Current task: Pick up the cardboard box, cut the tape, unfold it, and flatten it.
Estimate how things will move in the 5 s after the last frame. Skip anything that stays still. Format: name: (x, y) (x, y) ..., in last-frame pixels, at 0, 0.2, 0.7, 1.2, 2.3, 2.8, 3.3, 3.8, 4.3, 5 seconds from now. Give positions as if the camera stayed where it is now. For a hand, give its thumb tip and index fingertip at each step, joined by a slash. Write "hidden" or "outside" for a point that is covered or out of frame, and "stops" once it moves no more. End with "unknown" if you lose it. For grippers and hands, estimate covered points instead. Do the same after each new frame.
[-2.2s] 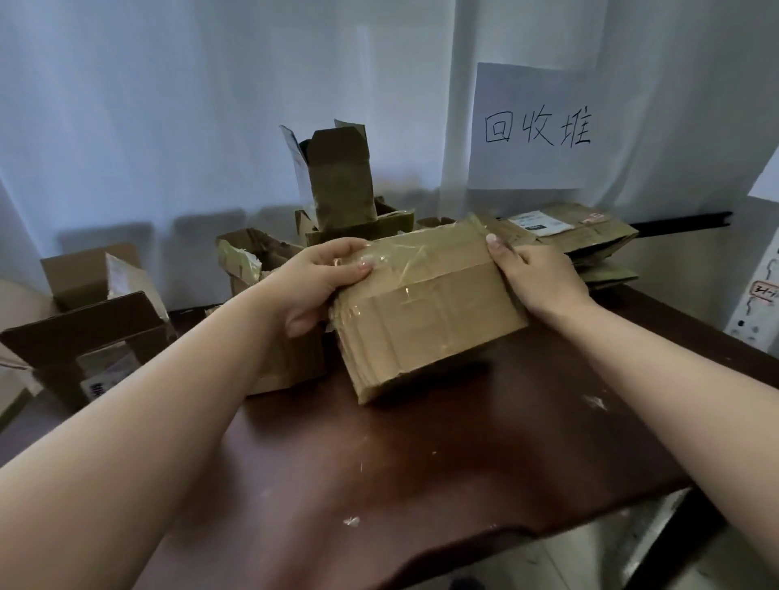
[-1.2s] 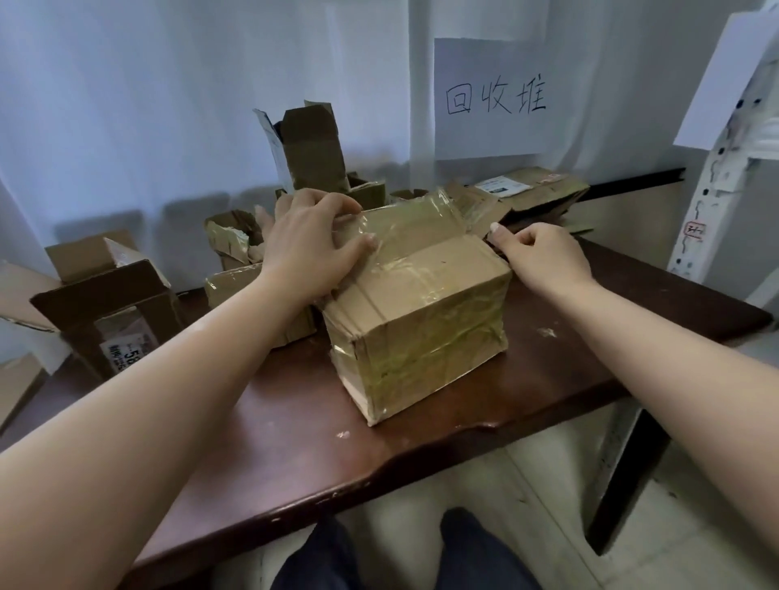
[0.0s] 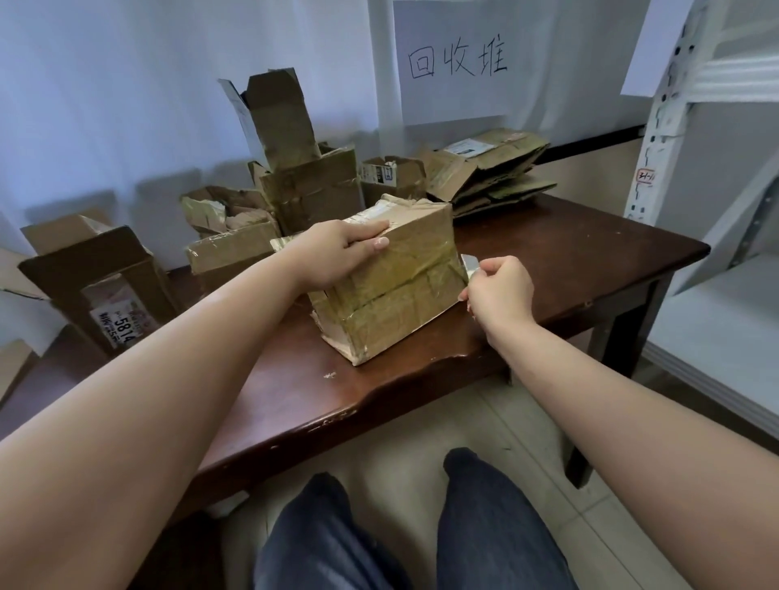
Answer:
brown cardboard box with yellowish tape: (383, 282) (382, 284) (378, 285) (373, 279) (374, 279) (374, 280) (373, 282) (416, 278) (420, 275) (414, 289)
yellow utility knife: (471, 268) (462, 269) (446, 276) (396, 307) (479, 267) (462, 287) (488, 286) (479, 293) (446, 310) hidden
left hand: (384, 239)/(389, 222) (385, 239)/(391, 222) (386, 237)/(392, 222) (386, 239)/(391, 222) (363, 249)/(376, 229) (360, 243)/(370, 231) (359, 252)/(371, 232) (439, 218)/(429, 217) (445, 226)/(432, 218) (461, 230)/(439, 230)
right hand: (480, 272)/(478, 263) (460, 269)/(461, 266) (443, 279)/(437, 286) (399, 308)/(391, 314) (468, 256)/(464, 259) (467, 282)/(465, 279) (490, 278)/(492, 278) (474, 295)/(476, 278) (445, 319)/(451, 305) (461, 323)/(466, 303)

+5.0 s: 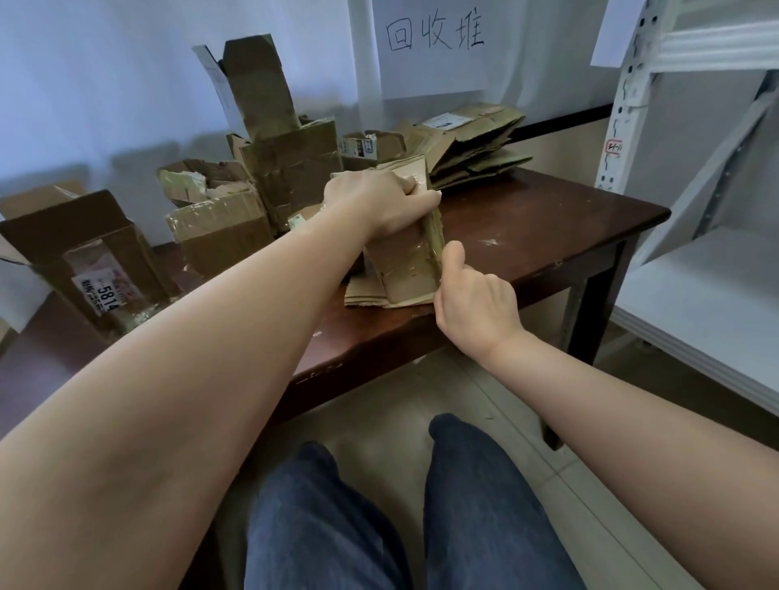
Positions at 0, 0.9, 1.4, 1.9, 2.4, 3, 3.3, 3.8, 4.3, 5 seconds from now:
brown cardboard box with yellowish tape: (396, 249) (401, 238) (405, 235) (407, 231) (405, 232) (413, 224) (417, 221) (425, 222) (419, 213) (407, 216)
yellow utility knife: hidden (464, 222) (450, 236) (458, 239) (465, 241) (478, 244) (448, 281) (492, 229) (467, 218) (482, 231)
left hand: (439, 189)/(418, 193) (353, 233)/(390, 191) (379, 257)/(379, 182) (385, 259)/(373, 185) (384, 255)/(372, 200) (377, 215)/(388, 203) (373, 216)/(389, 197) (372, 208)/(329, 151) (418, 219)/(324, 187) (336, 230)/(292, 175)
right hand: (440, 278)/(444, 260) (435, 228)/(452, 187) (435, 252)/(437, 185) (450, 259)/(447, 190) (460, 231)/(440, 185) (459, 220)/(461, 195) (431, 282)/(425, 265) (457, 222)/(505, 198) (432, 219)/(512, 180) (464, 227)/(481, 188)

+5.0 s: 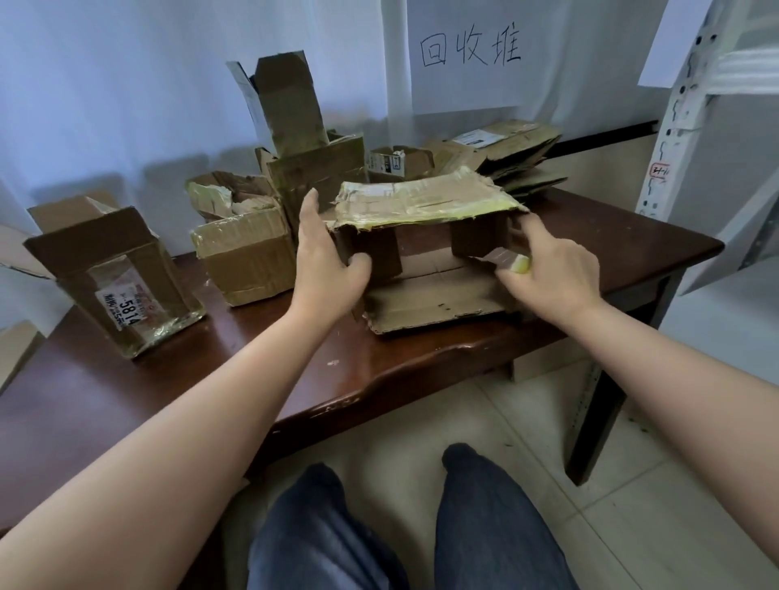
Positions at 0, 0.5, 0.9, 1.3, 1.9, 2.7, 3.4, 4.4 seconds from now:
brown cardboard box with yellowish tape: (435, 243) (470, 233) (496, 258) (494, 270) (491, 280) (491, 282) (485, 300) (503, 232)
yellow utility knife: (515, 262) (607, 247) (685, 258) (562, 245) (536, 272) (539, 276) (529, 276) (613, 260)
left hand: (359, 255)/(317, 196) (375, 260)/(393, 201) (418, 287)/(468, 248) (470, 297)/(496, 279) (447, 239)/(412, 260) (457, 241)/(467, 266) (494, 307)/(486, 272) (425, 236)/(414, 214)
right hand: (496, 257)/(515, 216) (577, 236)/(579, 246) (663, 258)/(668, 245) (542, 242)/(553, 260) (516, 262)/(543, 274) (527, 271)/(549, 274) (520, 275)/(526, 271) (578, 246)/(648, 262)

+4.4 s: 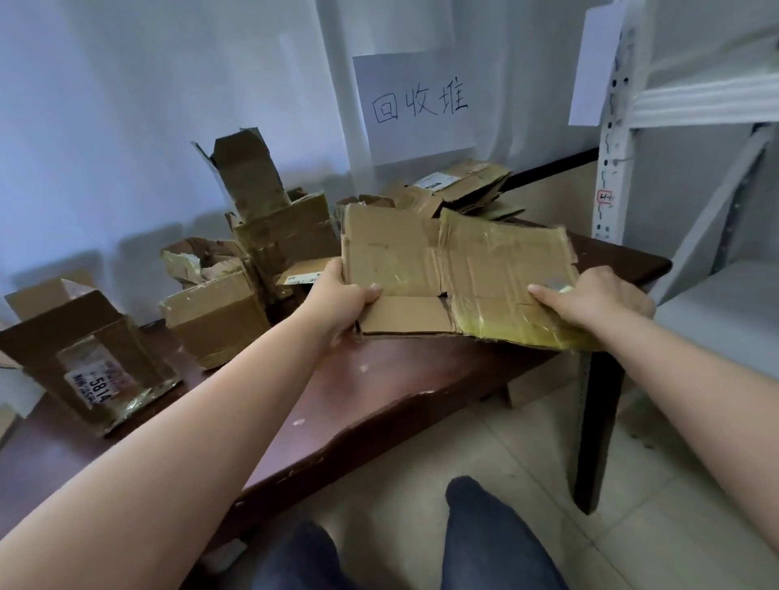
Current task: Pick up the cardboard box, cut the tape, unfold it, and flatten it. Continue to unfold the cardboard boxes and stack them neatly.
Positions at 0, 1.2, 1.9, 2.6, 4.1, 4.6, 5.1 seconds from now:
brown cardboard box with yellowish tape: (448, 277) (453, 200) (442, 193) stops
yellow utility knife: (562, 290) (460, 206) (450, 189) (366, 206) (250, 249) (302, 134) (416, 262)
cardboard box with 5814 label: (88, 359) (88, 359) (88, 359) (88, 359) (72, 350) (195, 210) (347, 327)
left hand: (379, 287)/(366, 266) (424, 191)/(411, 171) (426, 214)/(413, 204) (322, 230)/(319, 208) (10, 281)/(26, 281) (6, 147)/(23, 135) (235, 319)/(241, 307)
right hand: (527, 280)/(596, 288) (436, 211)/(455, 210) (432, 187)/(451, 195) (358, 211)/(364, 205) (235, 257)/(245, 259) (278, 120)/(286, 143) (404, 256)/(413, 263)

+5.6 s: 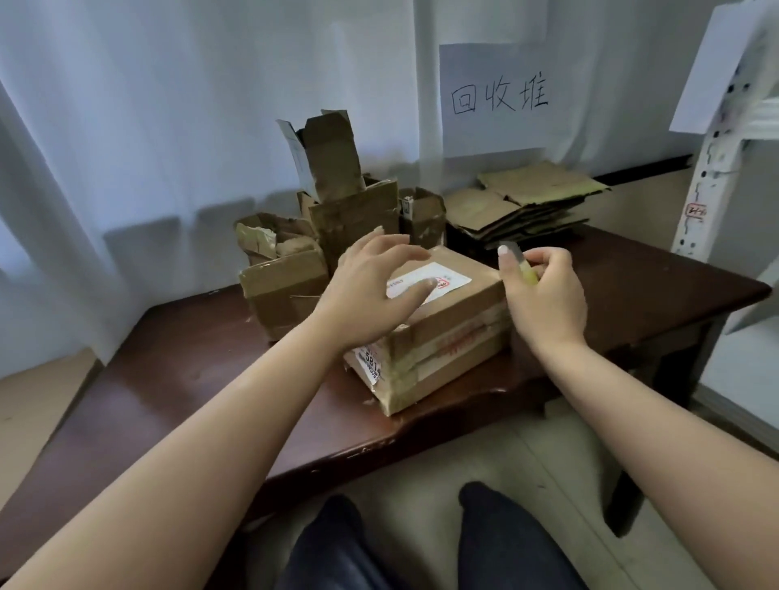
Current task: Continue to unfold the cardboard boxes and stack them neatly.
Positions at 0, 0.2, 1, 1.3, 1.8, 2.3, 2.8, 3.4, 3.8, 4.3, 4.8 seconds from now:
yellow utility knife: (523, 266) (535, 294) (517, 330) (517, 328) (464, 351) (442, 369) (412, 392) (418, 410) (516, 345) (516, 351) (524, 326)
left hand: (434, 278)/(431, 252) (458, 304)/(459, 273) (452, 293)/(457, 275) (455, 293)/(458, 276) (456, 292)/(457, 277) (459, 290)/(459, 275) (459, 289)/(457, 275) (459, 301)/(456, 277) (450, 314)/(452, 282) (434, 317)/(441, 290) (440, 309)/(433, 288)
right hand: (507, 246)/(528, 254) (540, 291)/(531, 295) (521, 330)/(517, 323) (520, 328)/(513, 323) (466, 346)/(460, 349) (443, 367)/(442, 359) (412, 388)/(415, 382) (425, 404)/(408, 410) (519, 346)/(505, 345) (515, 344)/(514, 343) (517, 319)/(519, 315)

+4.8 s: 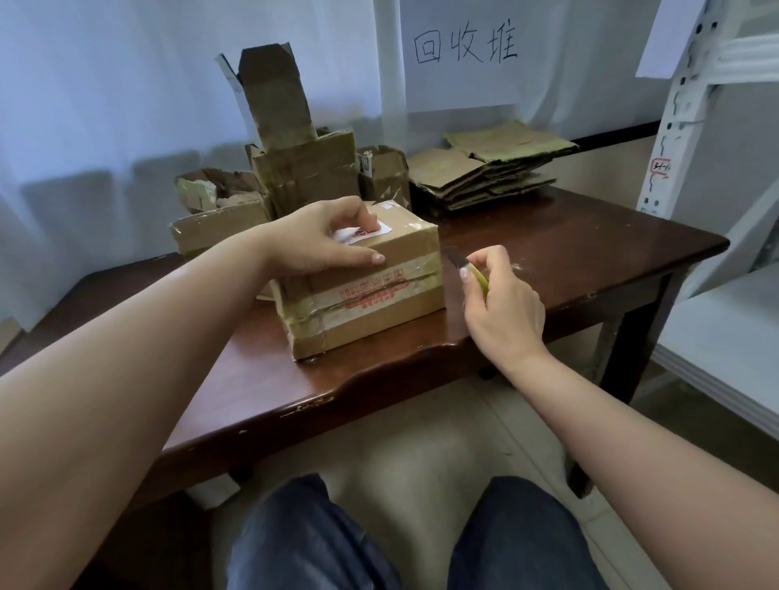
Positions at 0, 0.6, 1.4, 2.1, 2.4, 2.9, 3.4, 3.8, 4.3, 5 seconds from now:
yellow utility knife: (473, 274) (470, 281) (468, 283) (491, 271) (534, 263) (541, 287) (527, 277) (555, 265) (550, 298) (544, 278)
cardboard box with 5814 label: (357, 280) (356, 282) (356, 281) (364, 284) (442, 255) (470, 243) (471, 247) (467, 255) (472, 257) (436, 289)
left hand: (382, 256)/(377, 235) (385, 257)/(378, 234) (384, 256)/(380, 235) (376, 252)/(355, 230) (469, 193)/(448, 200) (497, 231)/(487, 200) (502, 220)/(499, 195) (522, 230)/(510, 194) (526, 230)/(518, 190) (381, 263)/(429, 257)
right hand: (465, 266)/(469, 263) (466, 280)/(470, 274) (463, 280)/(469, 274) (487, 266)/(491, 264) (533, 258)/(534, 252) (531, 282)/(536, 275) (522, 276)/(529, 269) (557, 273)/(564, 266) (557, 312)/(565, 303) (523, 264)/(540, 255)

